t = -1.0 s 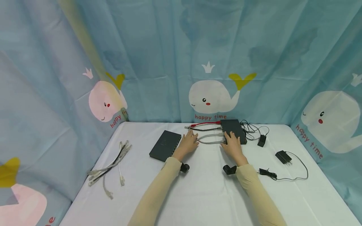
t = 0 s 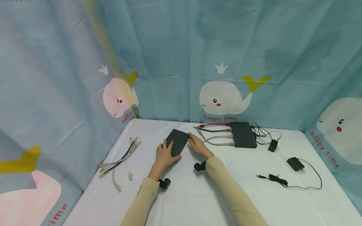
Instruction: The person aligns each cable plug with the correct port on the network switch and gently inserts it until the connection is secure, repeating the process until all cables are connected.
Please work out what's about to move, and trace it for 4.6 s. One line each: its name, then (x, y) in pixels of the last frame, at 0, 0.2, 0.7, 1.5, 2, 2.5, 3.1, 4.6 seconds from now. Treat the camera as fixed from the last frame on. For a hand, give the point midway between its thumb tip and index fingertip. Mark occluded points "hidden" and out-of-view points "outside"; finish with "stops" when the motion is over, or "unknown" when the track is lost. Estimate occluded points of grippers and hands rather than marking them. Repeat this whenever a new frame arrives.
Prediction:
dark gray network switch: (175, 143) (175, 143) (176, 146) (176, 157) (181, 163) (190, 166) (200, 169) (209, 158)
left hand: (173, 149) (173, 150) (171, 154) (170, 165) (174, 172) (181, 176) (192, 179) (202, 165)
right hand: (185, 137) (185, 138) (185, 143) (188, 157) (195, 163) (204, 167) (212, 163) (214, 152)

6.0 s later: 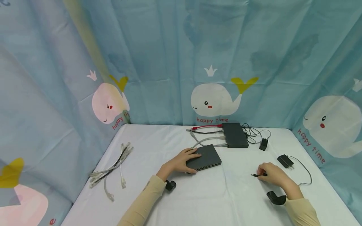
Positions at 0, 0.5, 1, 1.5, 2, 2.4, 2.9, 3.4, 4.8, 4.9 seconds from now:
right hand: (256, 179) (248, 173) (240, 172) (233, 172) (226, 172) (222, 172) (220, 172) (219, 171) (219, 160) (219, 160)

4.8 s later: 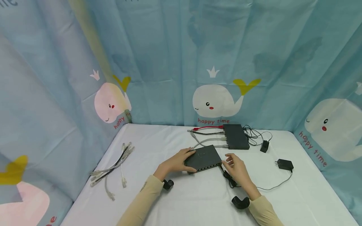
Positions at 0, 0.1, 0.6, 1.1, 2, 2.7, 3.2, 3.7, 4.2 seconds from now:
black power adapter with cord: (285, 164) (285, 164) (285, 164) (285, 165) (284, 166) (284, 167) (283, 166) (281, 169) (277, 172)
left hand: (192, 163) (189, 163) (189, 166) (192, 165) (195, 158) (200, 166) (224, 194) (225, 201) (219, 206)
right hand: (220, 161) (219, 161) (218, 163) (219, 166) (212, 179) (222, 161) (235, 155) (217, 158) (217, 159)

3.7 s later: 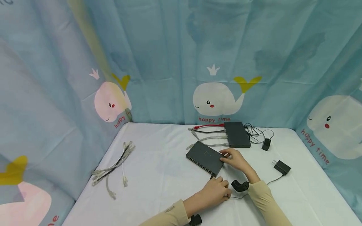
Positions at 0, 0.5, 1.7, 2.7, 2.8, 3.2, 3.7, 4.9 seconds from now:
black power adapter with cord: (282, 168) (279, 170) (276, 172) stops
short black ethernet cable: (115, 164) (115, 164) (115, 164) (115, 164) (115, 164) (115, 164) (115, 164) (128, 146)
left hand: (226, 200) (220, 205) (204, 184) (197, 179) (195, 177) (183, 169) (167, 161) (125, 147)
right hand: (218, 157) (218, 158) (218, 160) (209, 164) (207, 166) (205, 169) stops

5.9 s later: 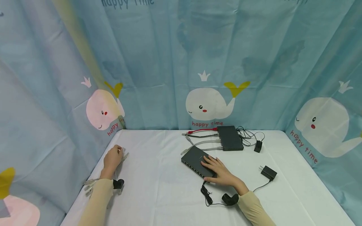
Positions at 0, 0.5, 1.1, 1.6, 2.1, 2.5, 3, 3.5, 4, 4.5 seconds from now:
short black ethernet cable: (119, 151) (120, 145) (123, 137) (126, 134) (133, 137) (142, 145) (154, 155) (164, 165) (152, 185) (158, 194)
left hand: (116, 150) (119, 143) (123, 134) (127, 130) (135, 134) (145, 142) (159, 151) (172, 160) (179, 167) (185, 176)

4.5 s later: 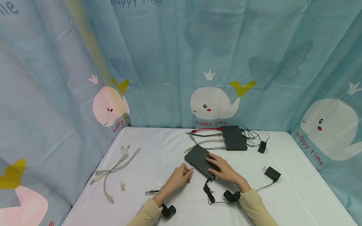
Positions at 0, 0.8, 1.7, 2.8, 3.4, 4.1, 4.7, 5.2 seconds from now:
short black ethernet cable: (161, 190) (179, 197) (184, 198) (185, 193) (184, 191) (183, 187) stops
left hand: (188, 174) (198, 180) (201, 178) (202, 174) (203, 173) (193, 175) (170, 166) (151, 157)

